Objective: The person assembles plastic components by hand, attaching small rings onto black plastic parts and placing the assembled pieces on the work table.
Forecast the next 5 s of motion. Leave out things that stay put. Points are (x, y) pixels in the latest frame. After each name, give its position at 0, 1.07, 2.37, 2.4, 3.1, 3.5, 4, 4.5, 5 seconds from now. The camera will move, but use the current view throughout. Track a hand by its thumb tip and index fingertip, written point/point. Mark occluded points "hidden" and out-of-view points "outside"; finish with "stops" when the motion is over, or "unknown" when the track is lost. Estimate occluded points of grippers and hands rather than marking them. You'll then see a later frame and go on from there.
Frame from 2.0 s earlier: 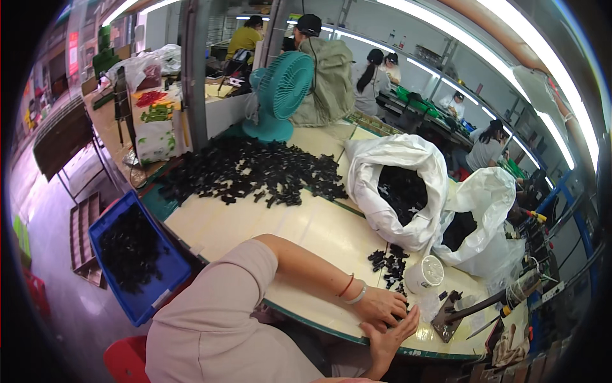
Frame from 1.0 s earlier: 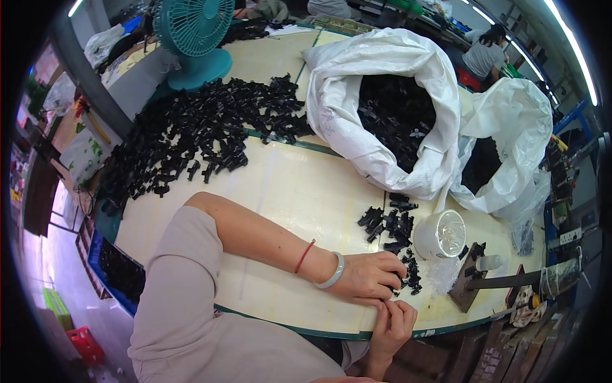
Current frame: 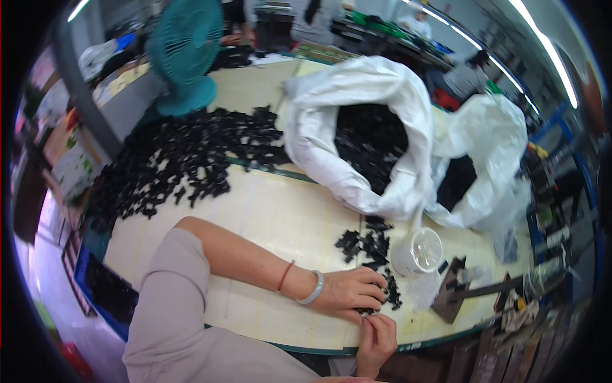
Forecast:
black cross-shaped plastic part: hidden hidden hidden hidden hidden (368, 249) (376, 266) (378, 286) (368, 288)
small black plastic ring: hidden hidden (382, 314) (382, 315) hidden hidden hidden (433, 260) (431, 262)
left hand: (361, 322)/(375, 307) (401, 305)/(403, 297) (378, 311)/(377, 317) (379, 311)/(378, 317) (368, 318)/(365, 321) (363, 263)/(372, 255) (370, 268)/(377, 265) (380, 277)/(381, 289) (373, 300)/(384, 295)
right hand: (366, 323)/(370, 319) (393, 298)/(393, 294) (374, 320)/(385, 314) (375, 320)/(386, 314) (372, 327)/(380, 317) (386, 306)/(393, 302) (418, 311)/(424, 306) (436, 267)/(439, 260) (436, 268)/(437, 261)

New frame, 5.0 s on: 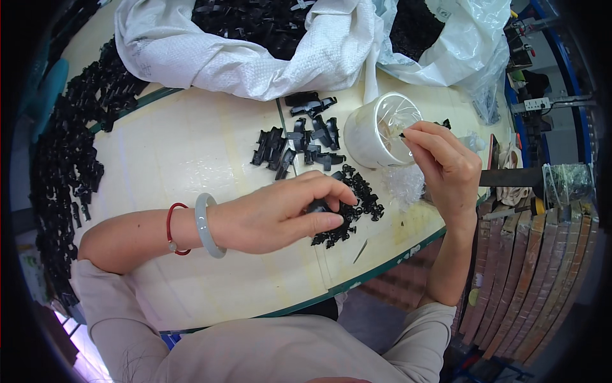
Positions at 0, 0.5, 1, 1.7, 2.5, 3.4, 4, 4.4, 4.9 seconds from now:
black cross-shaped plastic part: (319, 207) (327, 214) (332, 213) (335, 202) (342, 204) (346, 203) (341, 196) (166, 151) (153, 149)
small black plastic ring: (403, 136) (403, 196) (359, 243) (411, 171) (405, 147) (358, 194) (352, 181) hidden hidden
left hand: (334, 225)/(348, 206) (331, 231)/(356, 191) (331, 233)/(350, 196) (334, 198)/(345, 204) (333, 199)/(345, 194) (334, 202)/(348, 198) (332, 194)/(339, 192) (160, 151)/(160, 142) (300, 267)/(312, 244)
right hand: (413, 143)/(412, 133) (401, 207)/(409, 191) (352, 247)/(364, 239) (411, 181)/(420, 170) (413, 157)/(415, 143) (362, 203)/(367, 191) (353, 196)/(362, 180) (346, 252)/(337, 239) (340, 245)/(345, 241)

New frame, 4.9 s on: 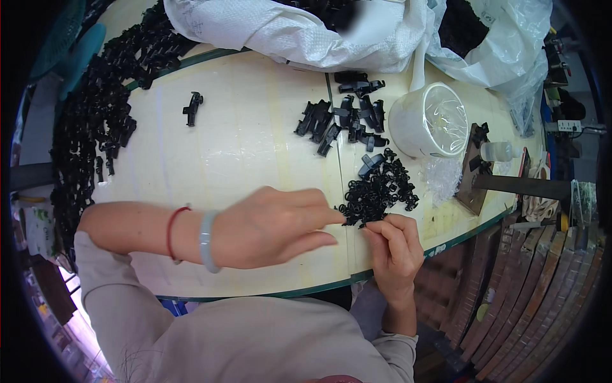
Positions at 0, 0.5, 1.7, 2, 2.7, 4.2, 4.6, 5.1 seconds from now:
black cross-shaped plastic part: (305, 119) (305, 119) (303, 130) (290, 131) (332, 187) (343, 185) (354, 182) (353, 185)
small black plastic ring: (363, 225) (355, 233) (441, 124) (447, 135) (446, 184) (445, 128) (390, 183) (367, 177)
left hand: (325, 244)/(341, 221) (347, 243)/(345, 244) (307, 141)/(315, 101) (291, 145)/(294, 118) (324, 189)/(335, 187) (340, 186)/(351, 179) (347, 182)/(361, 179) (343, 184)/(360, 179)
right hand: (367, 230)/(373, 226) (357, 242)/(359, 231) (446, 133)/(451, 129) (455, 145)/(457, 136) (443, 194)/(453, 182) (452, 137)/(456, 129) (386, 195)/(396, 179) (369, 187)/(377, 173)

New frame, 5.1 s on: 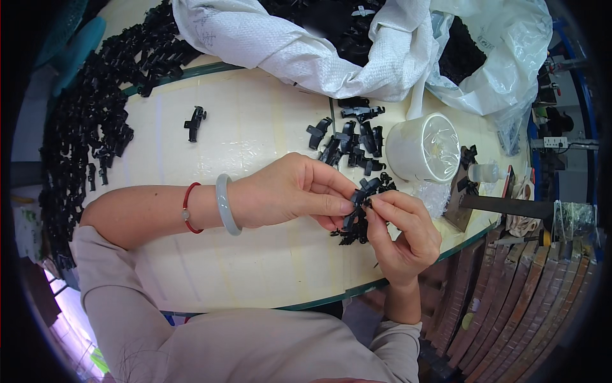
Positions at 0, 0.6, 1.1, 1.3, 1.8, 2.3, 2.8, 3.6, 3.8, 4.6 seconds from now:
black cross-shaped plastic part: (354, 209) (353, 207) (246, 143) (238, 140) stops
black cross-shaped plastic part: (318, 132) (318, 132) (318, 132) (318, 132) (318, 132) (318, 132) (320, 132) (368, 198) (350, 199) (358, 216)
small black plastic ring: hidden hidden hidden (342, 239) (366, 251) (360, 233) (441, 149) (416, 215) (401, 219) (376, 215)
left hand: (346, 208)/(360, 202) (347, 207)/(354, 202) (238, 142)/(238, 131) (235, 155)/(245, 125) (358, 254)/(357, 247) (354, 233)/(353, 240) (327, 146)/(323, 118) (359, 206)/(347, 206) (354, 189)/(351, 198) (351, 213)/(363, 207)
right hand: (369, 211)/(379, 199) (366, 210)/(373, 198) (351, 250)/(344, 232) (352, 242)/(353, 237) (365, 252)/(365, 247) (359, 246)/(366, 233) (446, 158)/(450, 153) (410, 223)/(421, 213) (397, 229)/(409, 218) (375, 223)/(388, 213)

